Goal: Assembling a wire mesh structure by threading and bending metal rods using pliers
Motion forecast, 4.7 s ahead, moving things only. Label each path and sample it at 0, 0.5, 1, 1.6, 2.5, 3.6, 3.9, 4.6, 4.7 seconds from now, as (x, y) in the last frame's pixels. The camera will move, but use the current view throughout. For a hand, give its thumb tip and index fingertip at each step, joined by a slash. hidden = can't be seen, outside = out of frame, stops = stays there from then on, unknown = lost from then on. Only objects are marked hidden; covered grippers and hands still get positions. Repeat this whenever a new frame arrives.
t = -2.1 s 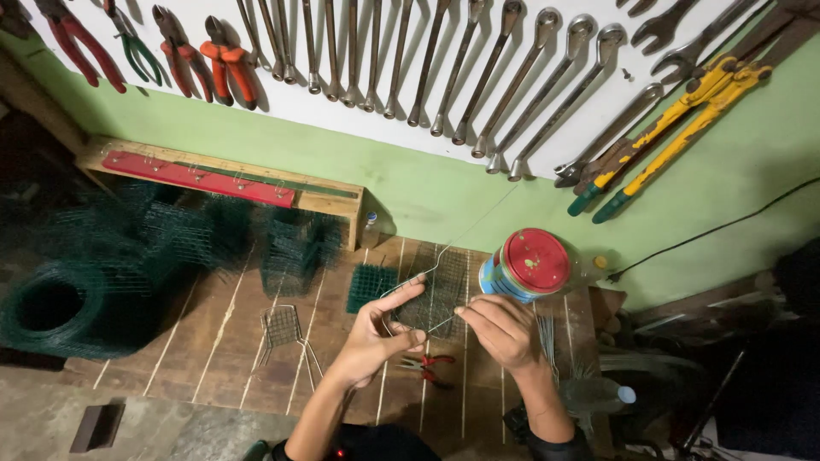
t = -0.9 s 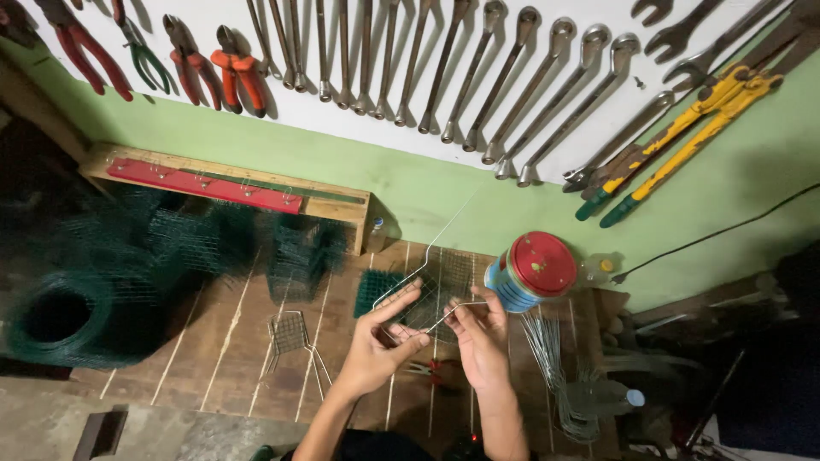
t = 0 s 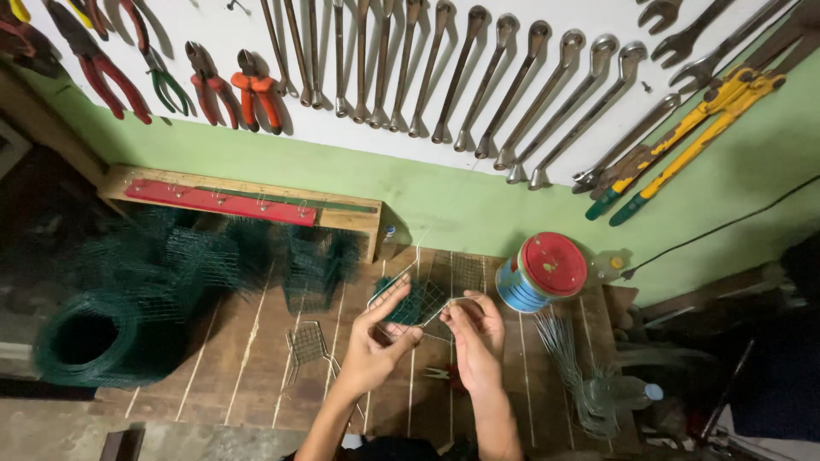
bent wire frame with square mesh: (410, 300) (408, 308) (411, 317) (408, 319) (400, 309) (416, 304) (434, 304) (460, 307) (461, 309)
left hand: (416, 332)/(410, 286) (413, 342)/(408, 292) (408, 359)/(408, 296) (409, 361)/(412, 298) (401, 351)/(403, 296) (420, 342)/(419, 292) (451, 350)/(441, 293) (472, 346)/(466, 301) (473, 346)/(469, 303)
right hand: (456, 308)/(463, 291) (455, 317)/(471, 297) (455, 336)/(474, 312) (459, 337)/(463, 336) (447, 324)/(466, 294) (461, 313)/(480, 295) (478, 313)/(496, 297) (499, 316)/(514, 302) (502, 317)/(515, 303)

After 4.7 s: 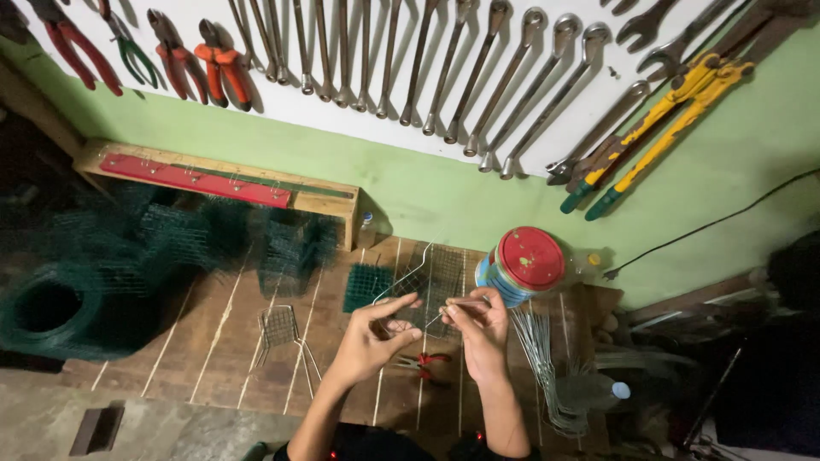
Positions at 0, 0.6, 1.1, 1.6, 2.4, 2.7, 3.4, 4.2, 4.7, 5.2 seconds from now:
bent wire frame with square mesh: (411, 297) (420, 299) (422, 298) (420, 296) (394, 296) (382, 291) (337, 280) (326, 273) (331, 279) (328, 292)
small red-handled needle-nose pliers: (422, 364) (422, 364) (422, 364) (422, 364) (418, 372) (434, 357) (398, 307) (378, 292) (381, 296) (382, 311)
left hand: (418, 334)/(417, 292) (430, 337)/(425, 298) (430, 334)/(424, 289) (430, 334)/(422, 288) (402, 332)/(390, 284) (389, 325)/(375, 280) (341, 311)/(330, 267) (333, 306)/(320, 262) (339, 308)/(325, 266) (325, 321)/(324, 268)
right hand: (455, 308)/(470, 294) (462, 308)/(476, 296) (464, 310)/(479, 296) (466, 309)/(478, 293) (419, 384)/(422, 364) (429, 374)/(436, 363) (395, 316)/(386, 312) (376, 298)/(370, 293) (379, 303)/(376, 296) (377, 312)/(377, 302)

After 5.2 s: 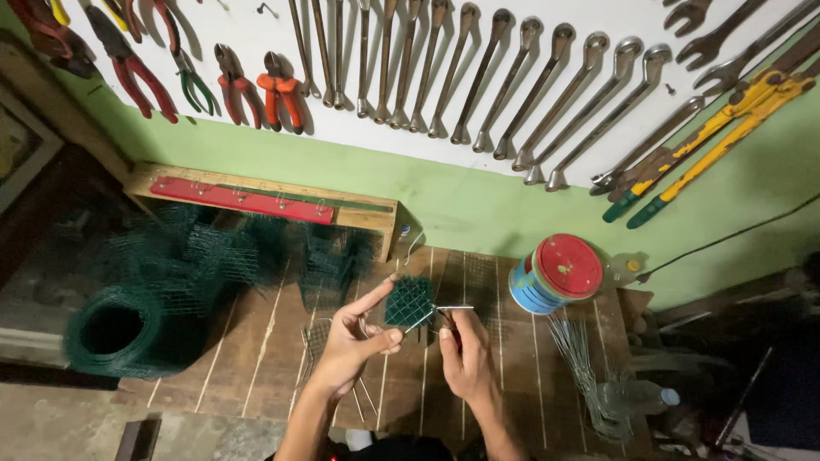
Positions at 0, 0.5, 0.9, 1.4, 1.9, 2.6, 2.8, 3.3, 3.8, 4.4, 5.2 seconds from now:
bent wire frame with square mesh: (396, 307) (405, 314) (383, 300) (388, 317) (391, 318) (398, 319) (399, 319) (395, 312) (395, 313) (394, 318) (405, 322)
small red-handled needle-nose pliers: (448, 325) (452, 326) (440, 313) (434, 336) (434, 334) (439, 336) (441, 337) (445, 340) (452, 334) (455, 340) (458, 346)
left hand: (396, 336)/(389, 284) (389, 338)/(398, 295) (385, 333)/(373, 285) (389, 336)/(388, 310) (383, 347)/(397, 321) (395, 345)/(403, 323) (400, 345)/(406, 323) (404, 343)/(394, 294) (401, 348)/(393, 289) (399, 356)/(389, 297) (403, 365)/(400, 302)
right hand: (445, 326)/(444, 316) (442, 322)/(449, 302) (434, 321)/(437, 313) (443, 328)/(422, 335) (441, 326)/(425, 337) (446, 331)/(426, 338) (449, 332)/(426, 340) (453, 335)/(430, 334) (452, 336)/(442, 327) (449, 344)/(455, 319) (451, 351)/(453, 327)

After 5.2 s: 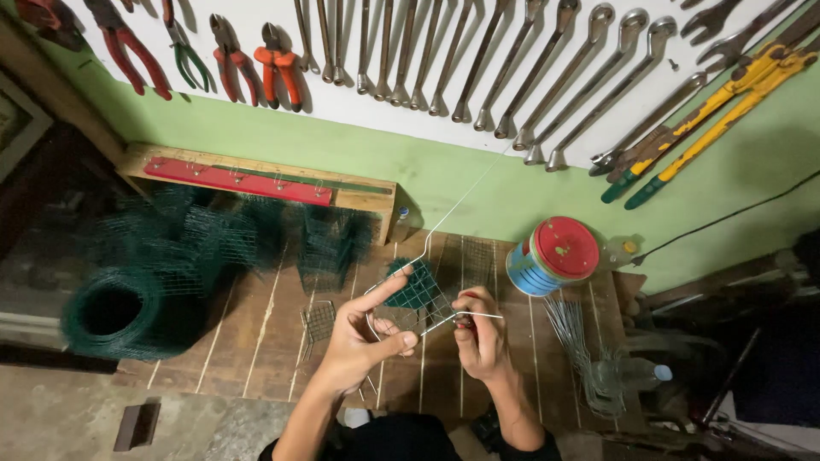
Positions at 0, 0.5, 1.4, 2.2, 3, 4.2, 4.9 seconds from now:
bent wire frame with square mesh: (411, 298) (420, 305) (430, 287) (461, 276) (507, 283) (477, 262) (453, 260)
small red-handled needle-nose pliers: (465, 320) (470, 327) (485, 302) (457, 340) stops
left hand: (410, 340)/(406, 279) (415, 344)/(414, 283) (435, 325)/(427, 269) (481, 301)/(457, 257) (495, 301)/(486, 272) (470, 288)/(454, 266) (443, 289)/(431, 259)
right hand: (457, 327)/(458, 304) (470, 332)/(463, 316) (468, 308)/(472, 287) (451, 346)/(448, 331) (539, 268)/(535, 235) (498, 290)/(501, 278) (472, 297)/(474, 288)

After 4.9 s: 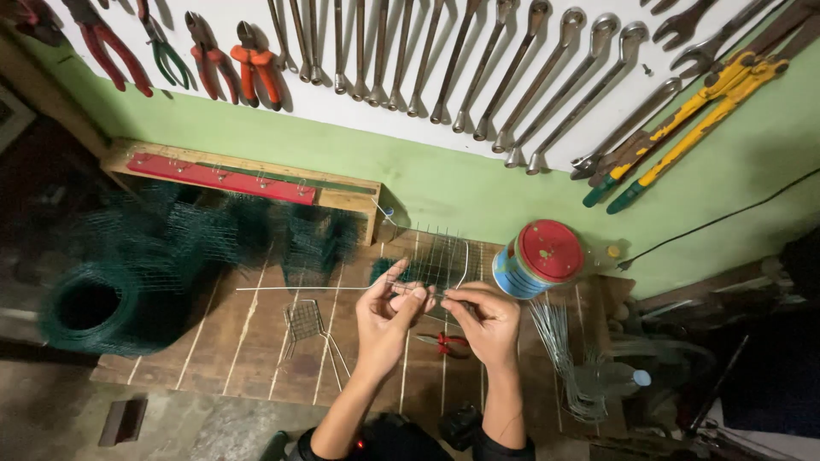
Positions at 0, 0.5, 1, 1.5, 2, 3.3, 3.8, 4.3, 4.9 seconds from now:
bent wire frame with square mesh: (429, 264) (421, 264) (412, 266) (402, 270) (397, 266) (414, 268) (420, 267) (430, 272) (433, 273)
left hand: (418, 293)/(408, 262) (411, 293)/(410, 272) (409, 297)/(404, 267) (405, 296)/(399, 270) (401, 294)/(393, 271) (418, 297)/(410, 281) (429, 292)/(420, 282) (438, 296)/(424, 283) (445, 299)/(433, 287)
right hand: (448, 302)/(450, 293) (437, 303)/(440, 294) (426, 304)/(429, 293) (418, 304)/(421, 295) (419, 298)/(419, 297) (432, 299)/(452, 280) (453, 296)/(469, 273) (441, 354)/(443, 335) (448, 351)/(454, 340)

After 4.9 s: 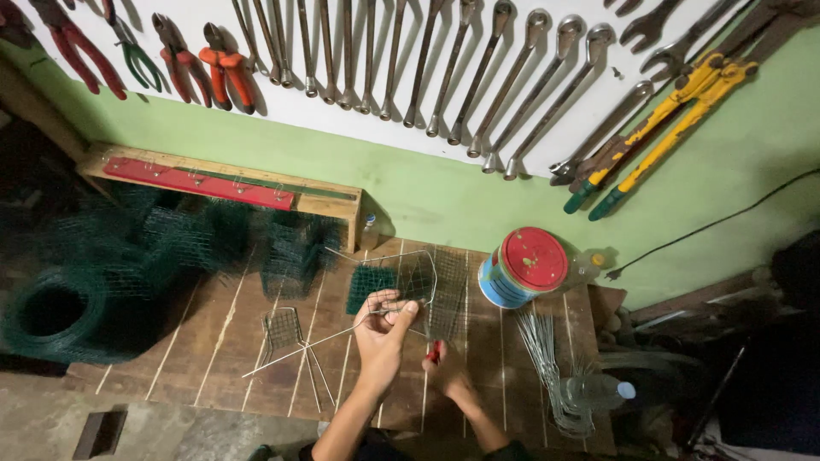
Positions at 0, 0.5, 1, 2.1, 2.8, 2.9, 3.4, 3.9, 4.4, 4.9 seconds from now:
bent wire frame with square mesh: (400, 280) (399, 279) (394, 287) (396, 287) (394, 278) (393, 279) (384, 287) (365, 271) (361, 265) (358, 262)
small red-handled needle-nose pliers: (434, 351) (432, 321) (425, 324) (433, 322) (436, 316) (428, 317) (407, 338) (389, 327) (383, 313) (380, 312)
left hand: (411, 307)/(399, 294) (409, 304)/(398, 298) (405, 312)/(390, 309) (395, 315)/(386, 300) (400, 308)/(388, 296) (400, 306)/(386, 299) (392, 301)/(382, 301) (371, 293)/(359, 291) (365, 292)/(350, 285) (358, 291)/(351, 277)
right hand: (427, 361)/(434, 350) (434, 332)/(441, 309) (426, 339)/(437, 319) (424, 322)/(435, 302) (427, 324)/(436, 309) (431, 332)/(434, 315) (419, 328)/(405, 337) (402, 326)/(392, 320) (389, 320)/(381, 315) (379, 323)/(390, 298)

